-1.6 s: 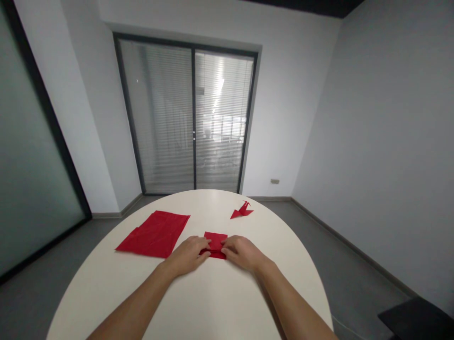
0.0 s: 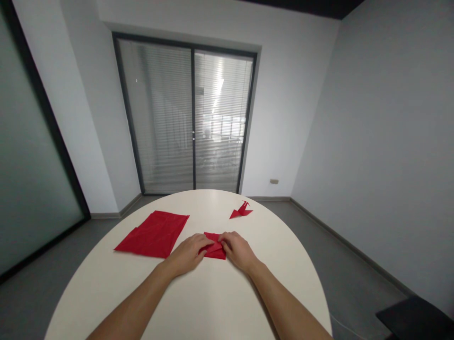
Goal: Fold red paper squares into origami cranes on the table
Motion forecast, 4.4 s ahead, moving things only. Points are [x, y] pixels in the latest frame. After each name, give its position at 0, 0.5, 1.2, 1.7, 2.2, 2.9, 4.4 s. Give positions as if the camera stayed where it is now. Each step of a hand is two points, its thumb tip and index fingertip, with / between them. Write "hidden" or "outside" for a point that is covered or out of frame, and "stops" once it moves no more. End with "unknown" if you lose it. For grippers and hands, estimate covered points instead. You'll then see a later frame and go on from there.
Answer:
right hand: [225, 244]/[219, 242] [223, 244]/[217, 242] [211, 261]/[214, 240] [214, 258]/[210, 244] [227, 250]/[214, 245] [221, 247]/[220, 254] [221, 250]/[209, 244]

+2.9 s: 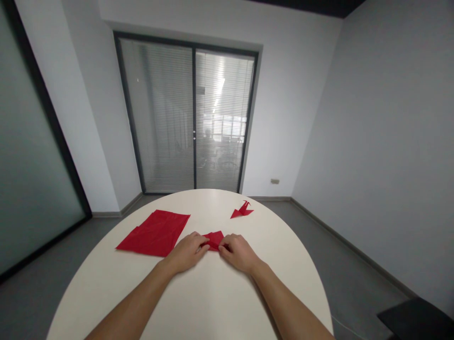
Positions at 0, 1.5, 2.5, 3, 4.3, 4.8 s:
partly folded red paper: [214, 241] [211, 246] [217, 240] [216, 240] [221, 252] [223, 252]
left hand: [208, 246]/[211, 243] [202, 243]/[209, 239] [212, 253]/[214, 237] [215, 257]/[220, 243] [214, 249]/[219, 237] [211, 250]/[216, 253]
right hand: [222, 247]/[221, 253] [222, 250]/[210, 244] unknown

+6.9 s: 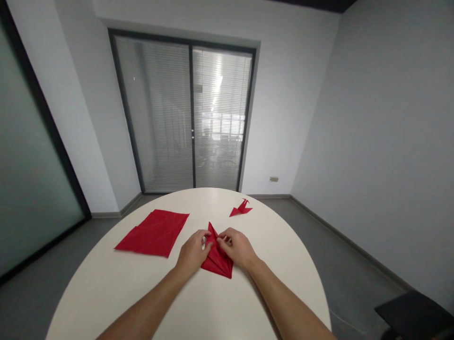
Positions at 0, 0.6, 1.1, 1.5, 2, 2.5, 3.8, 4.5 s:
partly folded red paper: [217, 255] [214, 254] [213, 245] [211, 245] [217, 241] [217, 239] [214, 245] [219, 245]
right hand: [220, 240]/[219, 240] [216, 256]/[213, 248] [213, 263]/[212, 239] [216, 259]/[211, 251] [225, 236]/[223, 245] [224, 236]/[222, 236] [213, 260]/[215, 237] [218, 262]/[221, 234]

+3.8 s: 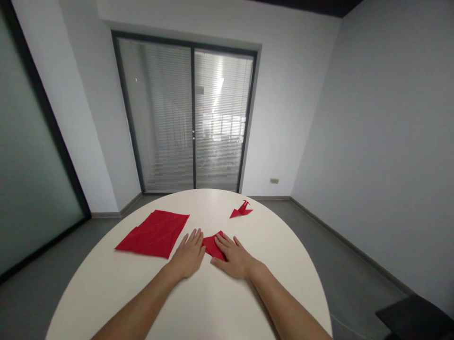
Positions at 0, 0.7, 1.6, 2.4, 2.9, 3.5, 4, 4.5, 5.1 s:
left hand: [205, 247]/[206, 233] [210, 248]/[218, 237] [209, 248]/[211, 251] [210, 248]/[215, 248] [213, 252]/[212, 244] [216, 262]/[217, 245] [216, 260]/[222, 251] [213, 259]/[222, 247] [214, 273]/[219, 269]
right hand: [212, 260]/[214, 238] [217, 263]/[220, 235] [224, 246]/[219, 245] [224, 246]/[217, 245] [224, 252]/[215, 247] [232, 246]/[221, 238] [230, 249]/[224, 248] [224, 246]/[222, 238] [224, 244]/[222, 238]

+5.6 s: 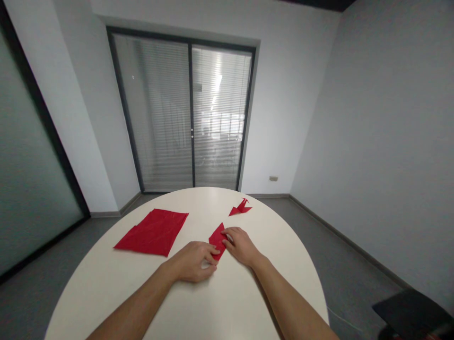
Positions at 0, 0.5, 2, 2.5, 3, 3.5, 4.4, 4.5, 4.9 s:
left hand: [213, 269]/[221, 269] [216, 262]/[217, 270] [211, 245]/[214, 240] [207, 240]/[209, 243] [207, 240]/[206, 242] [210, 235]/[209, 241] [209, 243]/[210, 229] [209, 244]/[211, 229] [209, 245]/[214, 237]
right hand: [225, 241]/[221, 234] [223, 243]/[219, 242] [227, 239]/[227, 244] [225, 242]/[228, 240] [224, 236]/[225, 234] [222, 234]/[225, 237] [219, 242]/[220, 242] [221, 242]/[220, 245] [214, 255]/[213, 249]

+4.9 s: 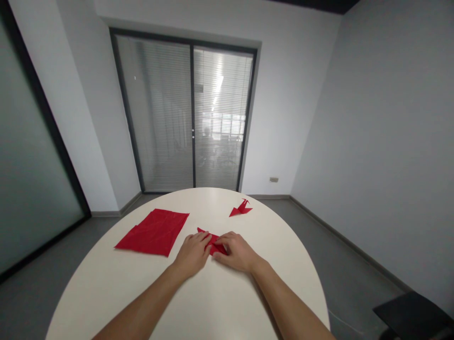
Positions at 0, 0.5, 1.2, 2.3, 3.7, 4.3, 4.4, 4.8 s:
left hand: [210, 245]/[214, 238] [211, 246]/[215, 239] [208, 244]/[213, 241] [209, 243]/[210, 245] [214, 249]/[215, 241] [215, 254]/[216, 240] stops
right hand: [215, 256]/[214, 249] [225, 246]/[217, 244] [226, 246]/[217, 242] [226, 244]/[220, 246] [221, 255]/[220, 261] [229, 245]/[218, 238] [229, 246]/[217, 237] [225, 247]/[214, 236]

